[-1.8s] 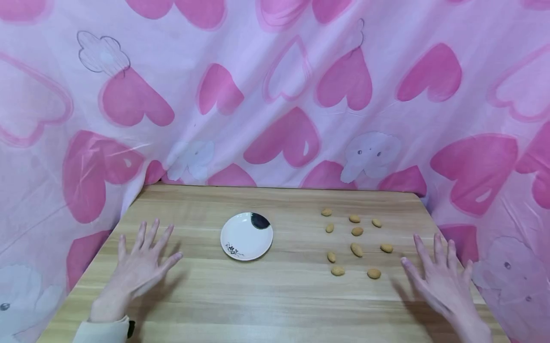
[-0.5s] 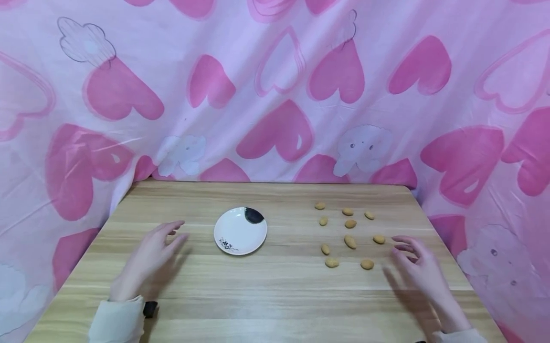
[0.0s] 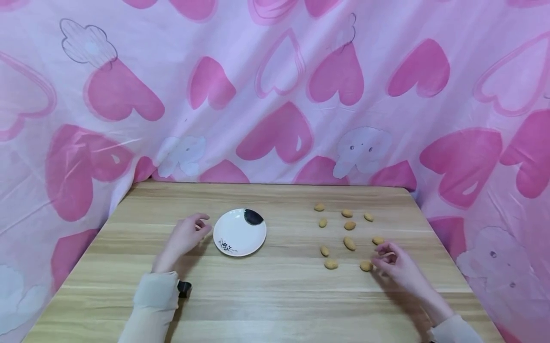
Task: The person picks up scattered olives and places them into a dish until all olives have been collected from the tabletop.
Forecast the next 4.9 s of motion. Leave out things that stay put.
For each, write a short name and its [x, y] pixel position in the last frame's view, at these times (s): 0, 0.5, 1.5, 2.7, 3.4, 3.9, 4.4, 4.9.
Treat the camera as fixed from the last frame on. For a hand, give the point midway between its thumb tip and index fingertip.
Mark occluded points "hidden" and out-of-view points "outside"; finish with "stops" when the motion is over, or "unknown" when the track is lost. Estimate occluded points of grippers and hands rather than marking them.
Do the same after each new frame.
yellow-brown olive: [366, 266] [366, 265] [336, 254] [239, 221] [231, 216] stops
right hand: [377, 258] [364, 266] [335, 259] [237, 225] [229, 221] [226, 213] [247, 205] [309, 217]

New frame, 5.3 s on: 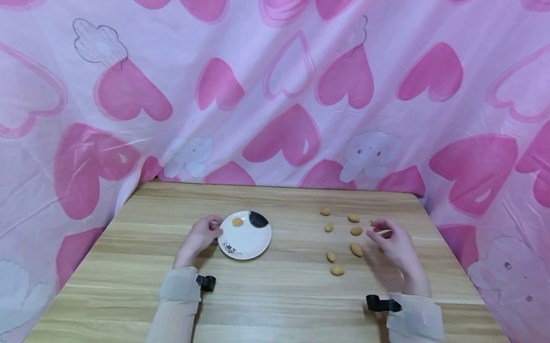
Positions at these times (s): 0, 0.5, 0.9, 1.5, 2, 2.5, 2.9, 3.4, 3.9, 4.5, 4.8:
yellow-brown olive: [386, 248] [386, 248] [385, 247] [383, 247] [385, 243] [369, 228] [336, 227] [294, 238] [268, 235] [252, 217] [248, 218]
right hand: [371, 230] [393, 246] [388, 251] [387, 251] [387, 246] [371, 231] [337, 230] [295, 241] [267, 239] [253, 221] [248, 221]

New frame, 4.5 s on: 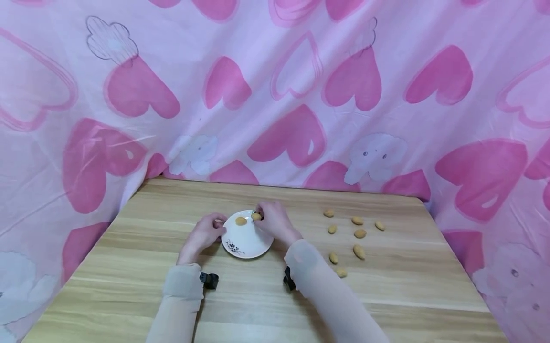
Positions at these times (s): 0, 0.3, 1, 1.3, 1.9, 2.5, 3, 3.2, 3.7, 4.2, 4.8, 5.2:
yellow-brown olive: [379, 226] [379, 226] [379, 226] [379, 226] [379, 226] [379, 226] [379, 226] [379, 226] [376, 225] [373, 228] [348, 218] [318, 218]
right hand: [256, 220] [252, 220] [248, 219] [248, 218] [288, 219] [361, 224] [384, 225] [382, 224] [376, 226] [373, 229] [347, 221] [317, 221]

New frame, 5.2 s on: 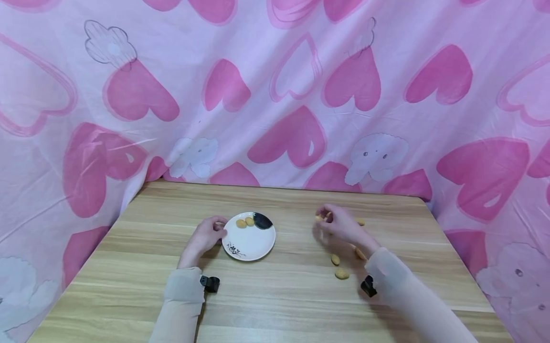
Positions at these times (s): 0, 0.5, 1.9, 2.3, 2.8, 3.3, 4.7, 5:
yellow-brown olive: [319, 219] [279, 221] [257, 220] stops
right hand: [318, 222] [277, 225] [256, 223] [253, 221] [261, 211] [315, 216] [362, 250] [361, 251]

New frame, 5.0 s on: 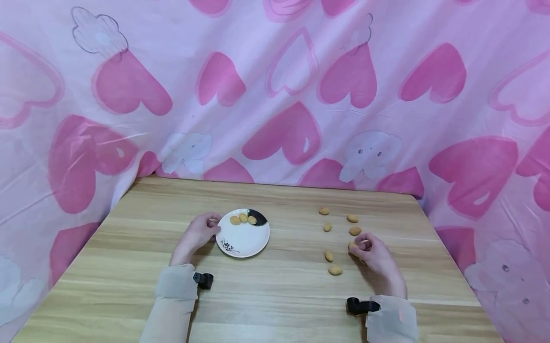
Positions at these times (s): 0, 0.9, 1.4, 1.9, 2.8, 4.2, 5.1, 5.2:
yellow-brown olive: [353, 248] [355, 244] [354, 233] [325, 229] [264, 233] [257, 226] stops
right hand: [355, 248] [357, 247] [357, 237] [326, 231] [261, 235] [251, 223] [341, 217] [352, 217]

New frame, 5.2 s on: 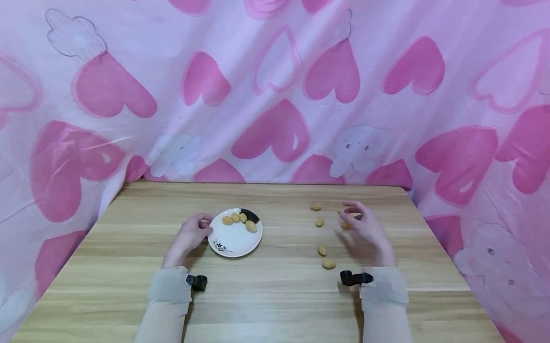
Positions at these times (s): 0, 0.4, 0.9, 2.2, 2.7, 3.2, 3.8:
yellow-brown olive: [345, 226] [345, 226] [348, 223] [346, 221] [330, 212] [297, 215] [252, 239]
right hand: [342, 211] [353, 217] [348, 224] [347, 223] [328, 214] [295, 217] [248, 242]

